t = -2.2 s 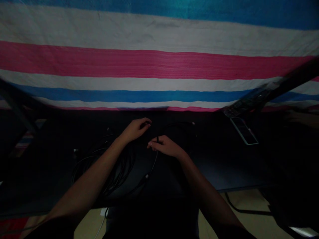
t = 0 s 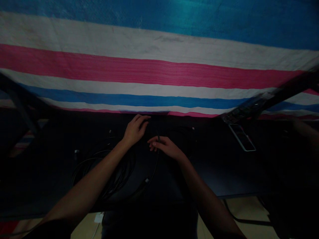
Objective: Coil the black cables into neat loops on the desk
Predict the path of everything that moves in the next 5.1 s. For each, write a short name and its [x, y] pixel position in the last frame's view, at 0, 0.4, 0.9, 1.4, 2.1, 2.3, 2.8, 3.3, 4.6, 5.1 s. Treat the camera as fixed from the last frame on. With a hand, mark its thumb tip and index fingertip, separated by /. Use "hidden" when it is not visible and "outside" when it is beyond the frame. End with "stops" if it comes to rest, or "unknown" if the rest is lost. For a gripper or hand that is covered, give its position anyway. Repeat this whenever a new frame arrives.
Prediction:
left hand: [147, 122]/[151, 118] [144, 119]/[145, 117] [148, 122]/[148, 119] [152, 128]/[152, 126] [154, 135]/[156, 136] [153, 136]/[156, 136] [154, 136]/[155, 137] [154, 135]/[155, 137] [155, 135]/[154, 139] [152, 126]/[149, 132]
right hand: [152, 143]/[148, 143] [152, 145]/[147, 146] [157, 137]/[152, 137] [154, 139]/[152, 142] [152, 142]/[150, 140] [153, 142]/[150, 142] [153, 143]/[150, 143] [153, 143]/[150, 143] [153, 144]/[151, 143] [158, 137]/[157, 127]

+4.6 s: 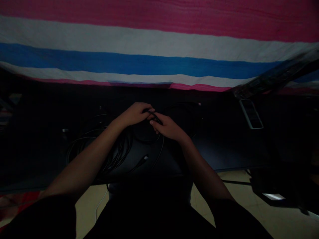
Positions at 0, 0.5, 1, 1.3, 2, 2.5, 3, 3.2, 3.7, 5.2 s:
black cable with metal plugs: [156, 118] [161, 110] [162, 112] [157, 114] [162, 102] [162, 105] [162, 95] [163, 97] [166, 97] [166, 101]
left hand: [153, 112]/[152, 116] [149, 101]/[146, 109] [154, 107]/[150, 111] [155, 111]/[151, 120] [147, 94]/[143, 106] [137, 84]/[134, 97] [143, 87]/[136, 99] [146, 90]/[138, 101] [127, 77]/[126, 98] [130, 80]/[127, 100]
right hand: [151, 122]/[148, 122] [157, 114]/[155, 102] [165, 102]/[159, 101] [156, 110]/[152, 111] [162, 107]/[158, 106] [156, 113]/[154, 110] [162, 105]/[156, 106] [161, 104]/[155, 107] [150, 119]/[146, 117] [149, 125]/[141, 119]

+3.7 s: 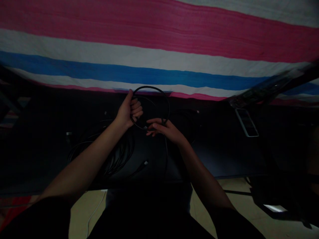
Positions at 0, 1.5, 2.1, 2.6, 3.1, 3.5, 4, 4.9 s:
black cable with metal plugs: [167, 105] [167, 109] [165, 113] [164, 119] [162, 115] [155, 112] [162, 104] [162, 106]
left hand: [132, 86]/[130, 104] [134, 88]/[131, 106] [136, 89]/[133, 106] [142, 92]/[139, 108] [140, 91]/[137, 103] [127, 86]/[127, 105] [150, 102]/[137, 110] [147, 99]/[143, 104]
right hand: [152, 124]/[147, 123] [150, 130]/[143, 124] [150, 133]/[142, 125] [147, 142]/[139, 131] [150, 131]/[142, 123] [146, 131]/[142, 122] [158, 117]/[152, 119] [159, 118]/[158, 123]

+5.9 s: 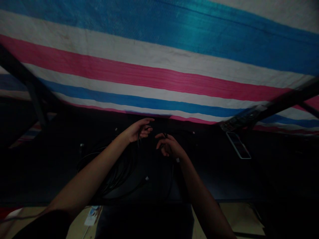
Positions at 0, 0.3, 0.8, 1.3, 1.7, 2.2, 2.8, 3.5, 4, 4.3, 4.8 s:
black cable with metal plugs: [163, 134] [164, 136] [162, 138] [163, 139] [161, 138] [158, 134] [158, 137] [158, 144] [160, 141] [160, 136] [158, 137]
left hand: [150, 121]/[154, 121] [149, 117]/[148, 118] [142, 113]/[138, 116] [141, 113]/[136, 116] [144, 115]/[141, 115] [153, 122]/[152, 117] [159, 128]/[158, 131] [159, 132]/[160, 142] [160, 135]/[158, 135] [158, 128]/[154, 129] [158, 131]/[156, 133]
right hand: [161, 141]/[157, 138] [158, 144]/[153, 141] [154, 151]/[149, 151] [153, 163]/[144, 160] [152, 150]/[148, 136] [166, 131]/[159, 130] [159, 140]/[153, 143] [158, 147]/[151, 154] [158, 144]/[152, 146] [161, 139]/[154, 139] [158, 141]/[153, 139]

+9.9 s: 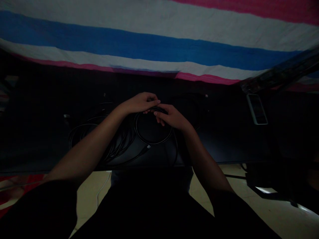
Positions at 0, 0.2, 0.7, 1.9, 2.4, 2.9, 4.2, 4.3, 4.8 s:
black cable with metal plugs: [157, 110] [157, 110] [159, 101] [159, 87] [162, 89] [164, 96] [156, 93] [156, 93] [160, 93]
left hand: [160, 103]/[158, 107] [160, 103]/[158, 107] [155, 87]/[153, 92] [136, 66]/[136, 82] [152, 76]/[144, 88] [160, 93]/[153, 96] [150, 85]/[146, 87] [150, 85]/[146, 87] [152, 83]/[148, 89]
right hand: [154, 113]/[149, 114] [153, 113]/[149, 114] [155, 112]/[151, 111] [166, 99]/[166, 97] [175, 90]/[169, 91] [174, 90]/[173, 92] [161, 102]/[164, 96] [161, 102]/[163, 96] [166, 96]/[165, 93]

